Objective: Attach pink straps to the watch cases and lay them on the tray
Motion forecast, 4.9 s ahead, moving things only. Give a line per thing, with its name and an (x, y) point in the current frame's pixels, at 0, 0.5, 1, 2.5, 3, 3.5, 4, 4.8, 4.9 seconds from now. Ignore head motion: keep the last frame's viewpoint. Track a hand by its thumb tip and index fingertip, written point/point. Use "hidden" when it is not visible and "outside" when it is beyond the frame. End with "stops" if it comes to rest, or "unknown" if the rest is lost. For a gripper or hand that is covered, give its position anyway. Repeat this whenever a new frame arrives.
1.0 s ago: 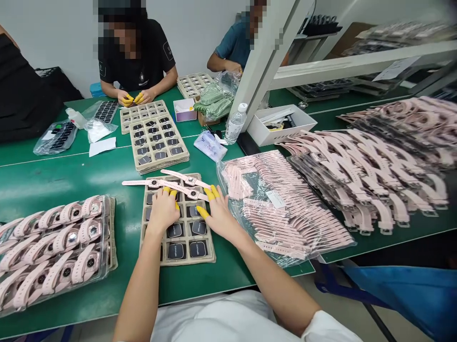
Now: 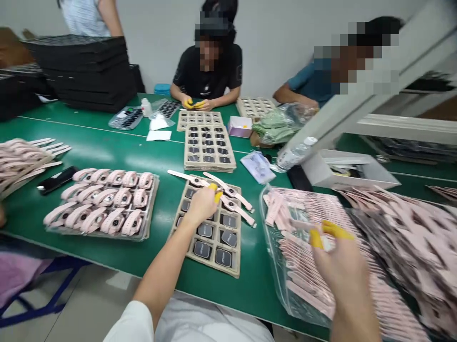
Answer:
smartwatch case: (216, 194) (229, 201) (238, 205) (236, 202) (229, 196) (236, 200) (238, 205) stops
pair of pink straps: (325, 241) (243, 222) (248, 222) (254, 225) (241, 219) (243, 218) stops
left hand: (214, 197)/(216, 196) (229, 204)/(236, 198) (229, 209)/(247, 205) (241, 207)/(240, 201) (231, 197)/(232, 192) (233, 203)/(241, 196) (233, 208)/(247, 202) stops
right hand: (305, 227)/(307, 225) (239, 208)/(236, 212) (243, 213)/(240, 219) (248, 204)/(239, 213) (244, 206)/(240, 214) (246, 205)/(245, 215) stops

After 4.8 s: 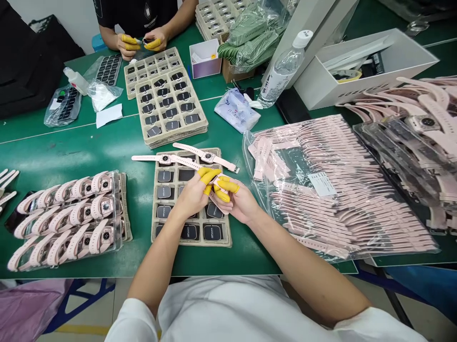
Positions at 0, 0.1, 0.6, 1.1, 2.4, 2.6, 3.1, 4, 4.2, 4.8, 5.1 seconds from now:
smartwatch case: (214, 179) (214, 180) (214, 180) (210, 172) (186, 176) stops
smartwatch case: hidden hidden hidden hidden hidden (161, 169) (208, 186) (211, 190) (209, 192) (159, 177) (211, 190)
pair of pink straps: (220, 195) (221, 196) (223, 201) (196, 167) (167, 170) stops
pair of pink straps: hidden hidden hidden hidden (260, 160) (252, 168) (217, 203) (222, 201) (218, 204) (206, 199) (219, 215)
left hand: (208, 183)/(222, 171) (210, 184)/(223, 172) (214, 186)/(223, 175) (171, 173)/(177, 168) (161, 175)/(160, 174) (173, 168)/(169, 164) (203, 192)/(218, 178) (214, 197)/(220, 187) (211, 194)/(218, 185) (166, 170)/(166, 169) (211, 193)/(219, 178)
right hand: (216, 181)/(222, 190) (217, 181)/(222, 189) (216, 182)/(221, 189) (217, 181)/(216, 187) (261, 166)/(257, 168) (259, 162)/(258, 162) (208, 192)/(210, 200) (212, 189)/(221, 201) (210, 192)/(223, 206) (213, 198)/(220, 201) (208, 195)/(219, 200)

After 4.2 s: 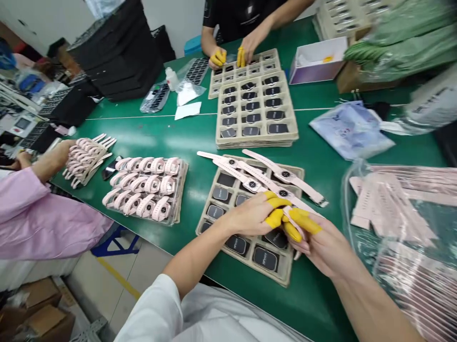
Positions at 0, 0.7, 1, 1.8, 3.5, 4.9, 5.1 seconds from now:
smartwatch case: (284, 210) (227, 173) (288, 208) (271, 194) hidden (225, 175) (225, 175)
smartwatch case: hidden hidden hidden hidden hidden (286, 199) (265, 192)
pair of pink straps: (295, 228) (280, 214) (292, 239) (275, 220) hidden (207, 167) (207, 167)
left hand: (281, 214)/(292, 207) (239, 170)/(233, 168) (279, 212)/(296, 199) (265, 198)/(273, 184) (210, 177)/(216, 176) (287, 214)/(278, 210) (274, 197)/(274, 190)
right hand: (286, 211)/(295, 233) (284, 218)/(286, 226) (281, 213)/(288, 224) (300, 203)/(294, 212) (312, 206)/(311, 214) unknown

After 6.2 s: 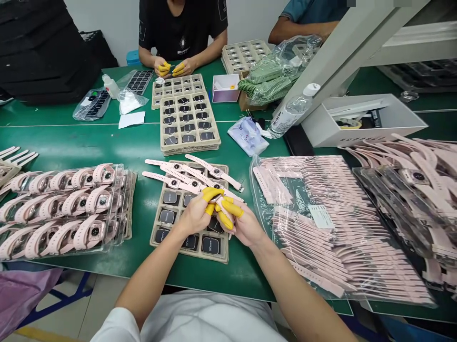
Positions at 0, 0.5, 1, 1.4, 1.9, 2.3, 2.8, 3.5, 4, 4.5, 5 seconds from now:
smartwatch case: (216, 198) (219, 202) (210, 189) (163, 172) (212, 192) (214, 190) (216, 195) (218, 199) (219, 201) (220, 200) (202, 186)
pair of pink straps: (227, 211) (234, 216) (234, 206) (198, 189) (224, 215) (227, 213) (227, 218) (221, 227) (222, 226) (221, 227) (220, 194)
left hand: (211, 204)/(224, 191) (215, 207)/(223, 196) (211, 196)/(207, 184) (181, 170)/(168, 173) (208, 198)/(211, 189) (205, 196)/(211, 184) (207, 197)/(220, 188) (215, 203)/(225, 193) (215, 206)/(223, 195) (216, 205)/(224, 196) (188, 189)/(194, 184)
right hand: (222, 201)/(222, 211) (221, 200)/(227, 212) (219, 191)/(218, 200) (211, 199)/(213, 205) (211, 195)/(213, 202) (216, 193)/(216, 196) (219, 199)/(218, 203) (219, 202)/(222, 209) (219, 203)/(223, 209) (218, 203)/(222, 208) (229, 203)/(233, 213)

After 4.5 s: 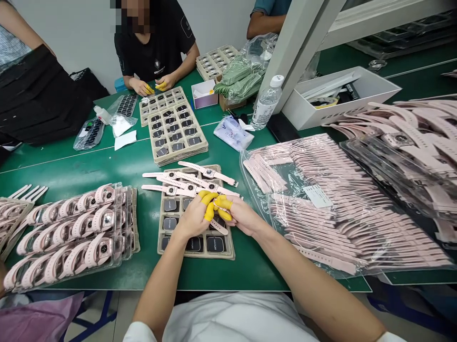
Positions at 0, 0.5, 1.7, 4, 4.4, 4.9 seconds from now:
smartwatch case: (214, 200) (195, 190) (206, 197) stops
pair of pink straps: (218, 225) (213, 195) (224, 205) (224, 205) (224, 205) hidden
pair of pink straps: hidden hidden (244, 172) (222, 216) (223, 219) (224, 225)
left hand: (212, 206)/(219, 195) (184, 196)/(190, 189) (193, 208)/(191, 203) (209, 214)/(216, 199) (215, 217)/(219, 209) (211, 211)/(209, 199)
right hand: (212, 203)/(218, 207) (223, 201)/(230, 210) (245, 182)/(246, 180) (212, 208)/(221, 221) (212, 209)/(224, 225) (208, 205)/(212, 217)

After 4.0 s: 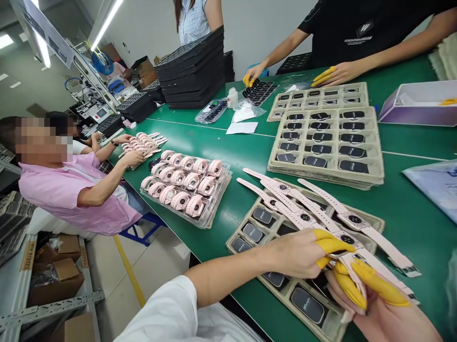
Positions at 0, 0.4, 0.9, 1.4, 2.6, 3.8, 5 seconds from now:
smartwatch case: (341, 255) (334, 255) (341, 249) (316, 232) (345, 253) (357, 254) (300, 228)
pair of pink straps: (355, 280) (354, 285) (370, 300) (357, 287) (331, 288) (347, 284) (323, 253)
left hand: (324, 258)/(351, 251) (333, 269)/(347, 266) (353, 265)/(349, 247) (338, 233)/(315, 225) (320, 253)/(366, 251) (345, 262)/(377, 253) (262, 210)/(263, 207)
right hand: (351, 261)/(352, 285) (347, 261)/(353, 293) (361, 256)/(346, 272) (367, 265)/(336, 281) (343, 258)/(335, 268) (369, 258)/(353, 270) outside

